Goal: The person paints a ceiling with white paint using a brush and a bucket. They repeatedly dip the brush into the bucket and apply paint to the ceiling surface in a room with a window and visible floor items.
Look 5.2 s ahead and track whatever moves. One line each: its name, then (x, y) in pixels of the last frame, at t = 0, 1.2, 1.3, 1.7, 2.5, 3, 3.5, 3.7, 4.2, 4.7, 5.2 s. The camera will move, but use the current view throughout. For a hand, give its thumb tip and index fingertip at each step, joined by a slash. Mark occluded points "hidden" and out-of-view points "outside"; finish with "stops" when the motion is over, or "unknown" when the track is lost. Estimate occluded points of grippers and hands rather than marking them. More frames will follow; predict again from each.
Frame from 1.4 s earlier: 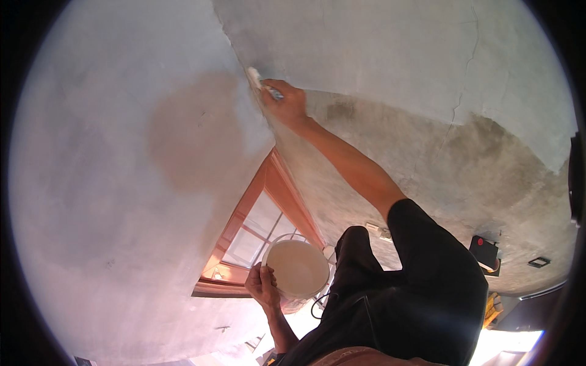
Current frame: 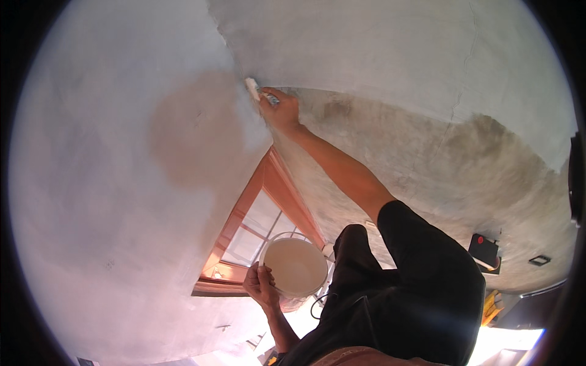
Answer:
paint brush: (260, 94) (351, 110) (317, 104) (252, 91) (370, 122) (325, 87) (522, 173) (480, 186) (378, 228) (377, 229) (382, 231)
white paint bucket: (295, 269) (294, 265) (293, 267) (287, 276) (295, 265) (299, 257) (315, 243) (318, 242) (354, 236) (372, 236) (374, 237)
left hand: (260, 266)/(269, 269) (260, 262)/(270, 266) (258, 266)/(269, 269) (252, 275)/(262, 279) (261, 262)/(271, 265) (260, 251)/(268, 263) (273, 229)/(275, 247) (277, 224)/(280, 239) (323, 213)/(327, 221) (347, 211)/(349, 220) (349, 213)/(352, 219)
right hand: (262, 97)/(265, 90) (345, 125)/(348, 116) (310, 117)/(312, 110) (246, 103)/(247, 97) (375, 132)/(379, 120) (325, 97)/(328, 87) (522, 184)/(526, 178) (493, 192)/(494, 182) (381, 229)/(380, 223) (375, 229)/(379, 227) (382, 233)/(383, 228)

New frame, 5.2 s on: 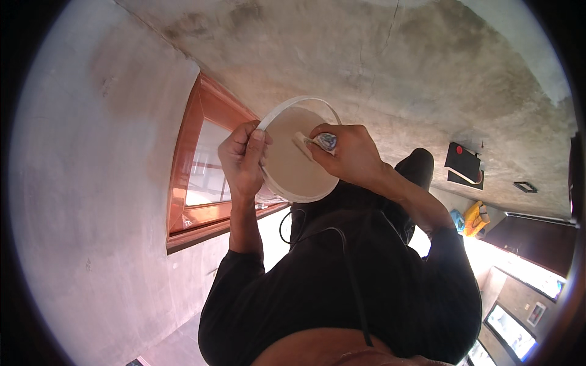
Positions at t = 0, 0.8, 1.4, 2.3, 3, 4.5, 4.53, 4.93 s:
paint brush: (314, 144) (297, 146) (314, 155) (301, 146) (466, 55) (549, 136) (552, 144) (538, 112)
white paint bucket: (299, 153) (289, 144) (290, 141) (288, 142) (276, 131) (274, 142) stops
left hand: (258, 129)/(268, 135) (228, 124)/(239, 133) (227, 113)/(238, 134) (231, 117)/(240, 130) (220, 114)/(231, 125) (214, 116)/(228, 127) (215, 115)/(228, 128) (216, 114)/(230, 122)
right hand: (313, 146)/(317, 138) (309, 146)/(304, 135) (324, 153)/(319, 142) (313, 144)/(310, 133) (473, 76)/(479, 67) (549, 146)/(551, 145) (552, 153)/(554, 152) (533, 124)/(539, 123)

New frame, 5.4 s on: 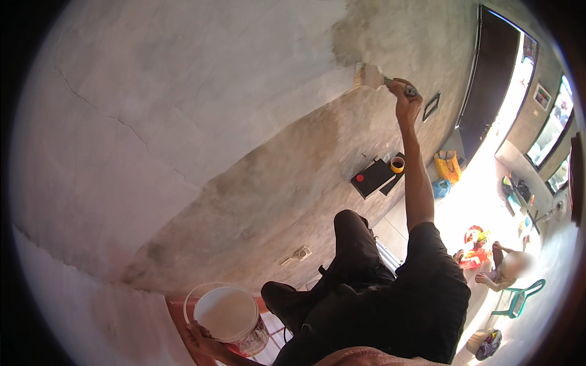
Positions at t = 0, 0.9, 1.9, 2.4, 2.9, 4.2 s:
paint brush: (385, 81) (213, 191) (347, 98) (213, 207) (357, 93) (247, 257)
left hand: (187, 325)/(198, 327) (191, 329)/(203, 332) (192, 331)/(203, 332) (191, 332)/(200, 333) (184, 334)/(192, 332) (202, 337)/(211, 338)
right hand: (394, 84)/(394, 81) (220, 206)/(218, 197) (345, 104)/(350, 98) (221, 217)/(216, 210) (365, 97)/(365, 93) (260, 249)/(254, 244)

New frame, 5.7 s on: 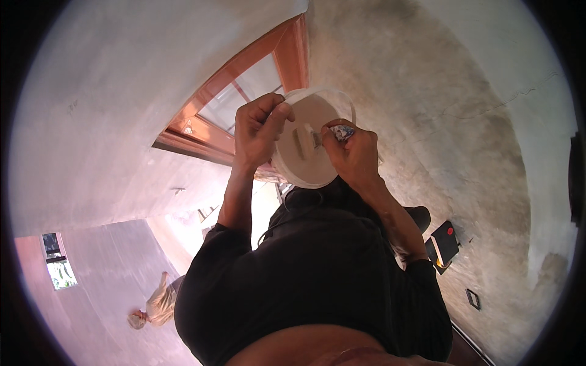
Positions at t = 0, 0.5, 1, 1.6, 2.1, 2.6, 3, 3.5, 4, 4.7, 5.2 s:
paint brush: (321, 137) (319, 139) (322, 138) (341, 129) (324, 122) (328, 135) (325, 116) (325, 136) (334, 120) outside (392, 10)
white paint bucket: (307, 142) (306, 145) (305, 144) (304, 134) (306, 134) (303, 126) (299, 134) (292, 127) (283, 122) (250, 139) (251, 148)
left hand: (286, 105)/(288, 118) (292, 108)/(295, 117) (289, 108)/(294, 117) (281, 101)/(286, 114) (278, 100)/(283, 114) (276, 92)/(280, 106) (272, 95)/(277, 110) (264, 92)/(271, 106) (247, 92)/(256, 106) (219, 123)/(227, 131) (216, 133)/(225, 141)
right hand: (325, 131)/(328, 132) (320, 133)/(324, 136) (324, 137)/(328, 133) (351, 142)/(352, 126) (335, 137)/(334, 123) (340, 135)/(333, 128) (334, 131)/(331, 114) (338, 138)/(331, 128) (347, 136)/(346, 119) outside (392, 22)/(400, 14)

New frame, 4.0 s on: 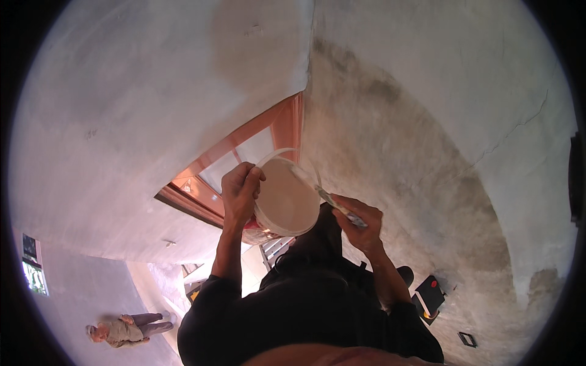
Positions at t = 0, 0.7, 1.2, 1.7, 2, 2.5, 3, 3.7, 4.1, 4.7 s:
paint brush: (327, 197) (332, 65) (379, 96) (322, 61) (359, 82) (453, 202) (370, 91) (358, 77) (383, 123) (374, 108)
white paint bucket: (285, 197) (254, 208) (254, 216) (256, 216) (256, 215) (264, 209) (260, 213) (253, 215) stops
left hand: (257, 169)/(263, 181) (227, 191)/(234, 199) (223, 199)/(230, 207) (227, 197)/(233, 207) (227, 195)/(234, 205) (235, 188)/(241, 196) (229, 194)/(235, 203) (220, 196)/(226, 207) (225, 195)/(229, 206) (224, 191)/(228, 205)
right hand: (337, 210)/(337, 196) (336, 73)/(338, 66) (378, 107)/(385, 99) (324, 69)/(330, 61) (361, 93)/(368, 86) (445, 212)/(456, 208) (358, 101)/(365, 94) (357, 87)/(365, 80) (381, 135)/(388, 126) (373, 122)/(381, 114)

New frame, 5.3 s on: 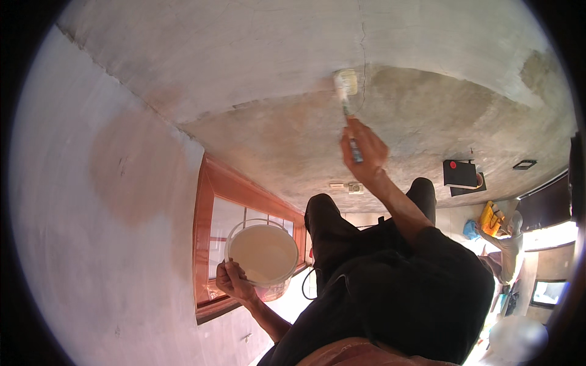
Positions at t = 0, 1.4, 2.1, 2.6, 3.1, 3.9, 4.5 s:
paint brush: (348, 111) (200, 144) (361, 121) (324, 134) (392, 119) (335, 224) (310, 220)
white paint bucket: (262, 256) (265, 278) (261, 270) (261, 265) (265, 262) (287, 238) (298, 235)
left hand: (226, 264)/(238, 272) (231, 286)/(241, 286) (224, 278)/(236, 286) (224, 271)/(236, 277) (225, 266)/(236, 272) (245, 237)/(251, 231) (267, 228)/(273, 228)
right hand: (349, 136)/(352, 124) (208, 152)/(204, 143) (371, 138)/(373, 126) (337, 151)/(336, 136) (402, 138)/(406, 125) (348, 214)/(343, 208) (308, 219)/(311, 211)

